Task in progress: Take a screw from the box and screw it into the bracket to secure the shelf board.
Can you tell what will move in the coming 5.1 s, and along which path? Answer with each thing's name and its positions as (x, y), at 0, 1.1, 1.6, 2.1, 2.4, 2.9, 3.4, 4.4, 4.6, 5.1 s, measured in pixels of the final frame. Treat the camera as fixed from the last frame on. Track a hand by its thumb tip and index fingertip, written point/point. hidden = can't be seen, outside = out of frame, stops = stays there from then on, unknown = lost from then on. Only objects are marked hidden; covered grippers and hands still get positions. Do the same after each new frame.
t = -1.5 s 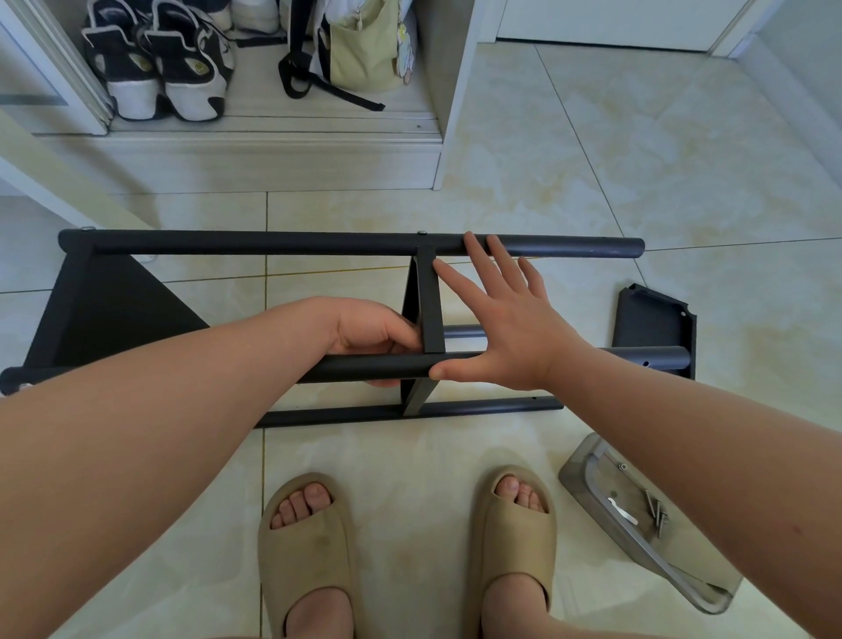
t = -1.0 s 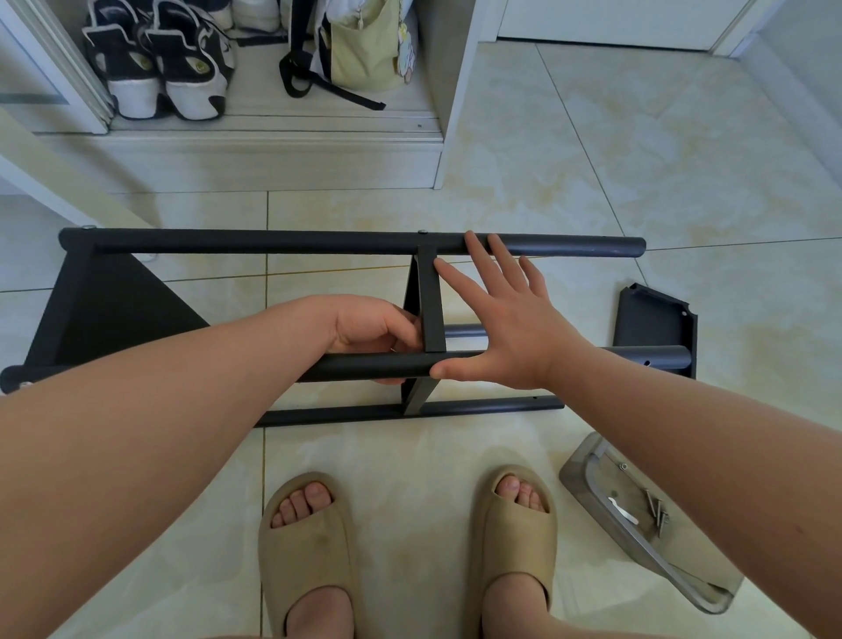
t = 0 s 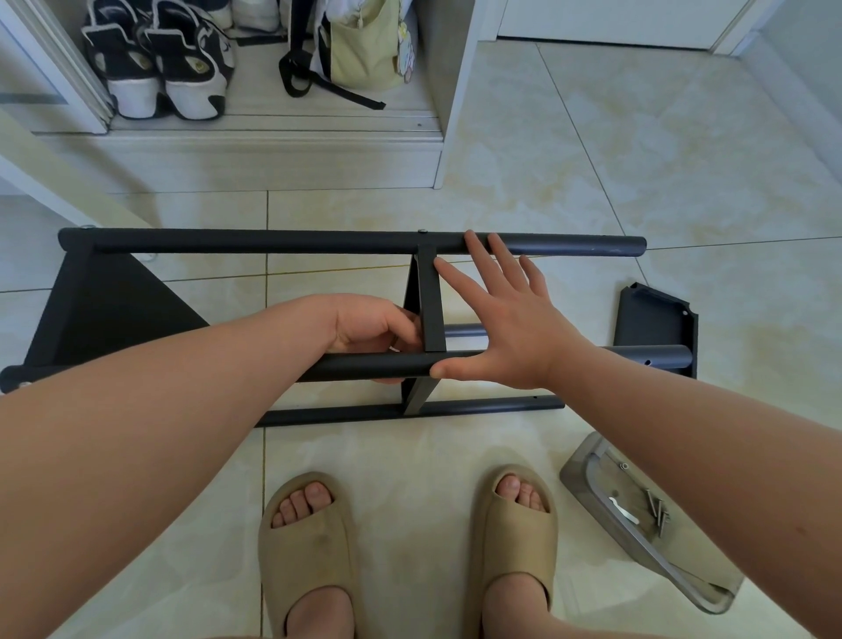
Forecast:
black metal shelf rack: (425, 318) (425, 318) (425, 318) (423, 324) (421, 324) (419, 331) (400, 307) stops
left hand: (421, 349)/(434, 351) (425, 355)/(437, 350) (425, 358)/(437, 360) (395, 347)/(386, 375) (377, 384)/(371, 371) (357, 263)/(367, 244) (333, 227)/(351, 216) (588, 404)/(602, 369) (605, 470)/(616, 449) (605, 490)/(598, 482)
right hand: (430, 364)/(438, 256) (430, 365)/(438, 254) (431, 366)/(438, 256) (433, 369)/(450, 301) (485, 359)/(480, 343) (483, 261)/(470, 235) (419, 228)/(427, 193) (642, 402)/(647, 360) (651, 453)/(645, 438) (624, 511)/(618, 494)

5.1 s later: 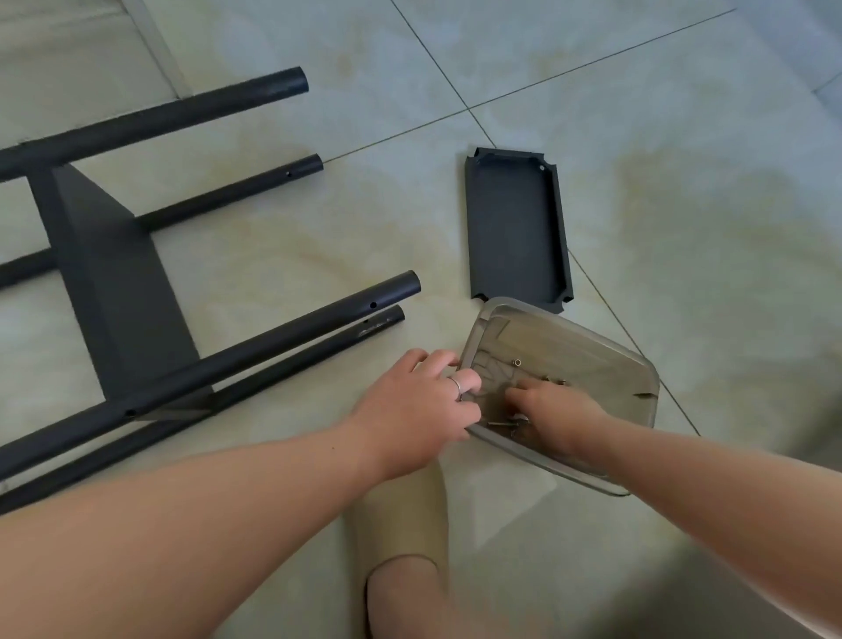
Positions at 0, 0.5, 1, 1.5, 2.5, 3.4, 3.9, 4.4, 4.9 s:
silver screw: hidden hidden (333, 343) (88, 416) (122, 424) (125, 423) (124, 425) (128, 421) (118, 411)
left hand: (462, 426)/(454, 419) (470, 410)/(483, 383) (198, 299)/(198, 272) (47, 363)/(78, 383) (127, 369)/(128, 403) (130, 369)/(135, 401) (129, 372)/(138, 402) (125, 367)/(130, 408) (129, 370)/(130, 392)
right hand: (514, 423)/(507, 405) (533, 380)/(537, 379) (338, 347)/(334, 346) (121, 423)/(98, 438) (145, 436)/(129, 441) (139, 417)/(126, 427) (140, 416)/(128, 425) (141, 415)/(130, 426) (128, 408)/(153, 394)

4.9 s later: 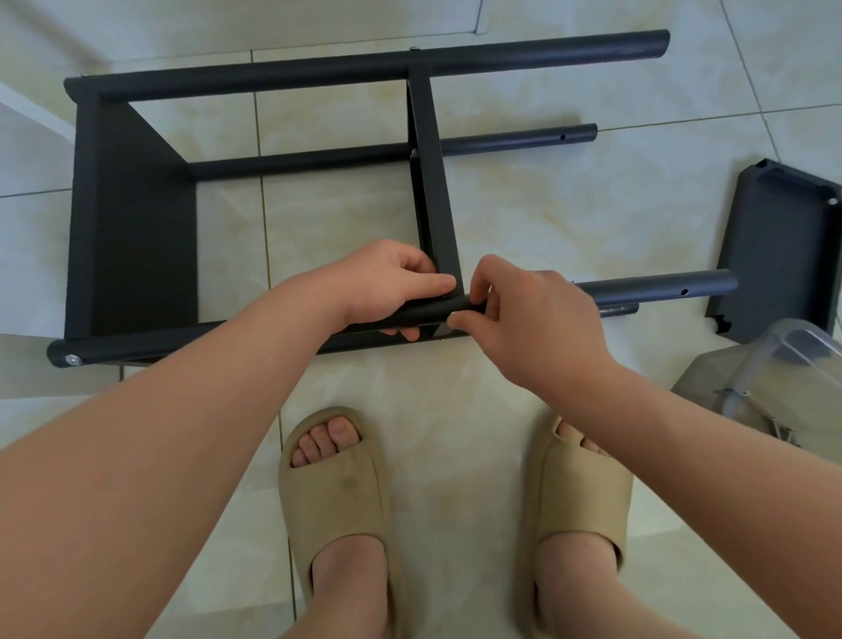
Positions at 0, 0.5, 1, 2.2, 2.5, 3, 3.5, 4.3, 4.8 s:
black metal shelf rack: (432, 194) (419, 185) (416, 186) (416, 186) (416, 186) (416, 186) (424, 182) stops
small silver nut: (745, 393) hidden hidden hidden (841, 361) hidden hidden hidden hidden
left hand: (454, 276)/(440, 294) (423, 223)/(411, 257) (693, 325)/(679, 328) (735, 401)/(714, 376) (742, 333)/(726, 348) (570, 221)/(598, 243) (368, 232)/(384, 218) (413, 278)/(427, 277) (418, 283)/(431, 281)
right hand: (453, 308)/(481, 305) (431, 302)/(472, 276) (743, 387)/(739, 339) (755, 406)/(753, 409) (817, 368)/(824, 363) (605, 239)/(608, 214) (432, 315)/(435, 267) (429, 294)/(421, 188) (429, 292)/(421, 189)

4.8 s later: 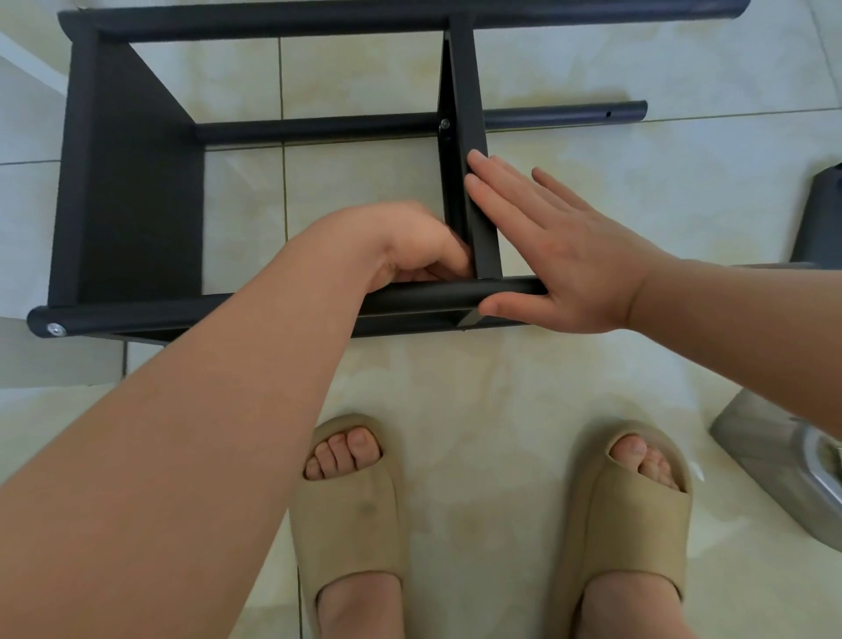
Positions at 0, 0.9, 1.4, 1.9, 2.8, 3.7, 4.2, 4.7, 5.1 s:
left hand: (460, 283)/(474, 281) (470, 281)/(487, 295) stops

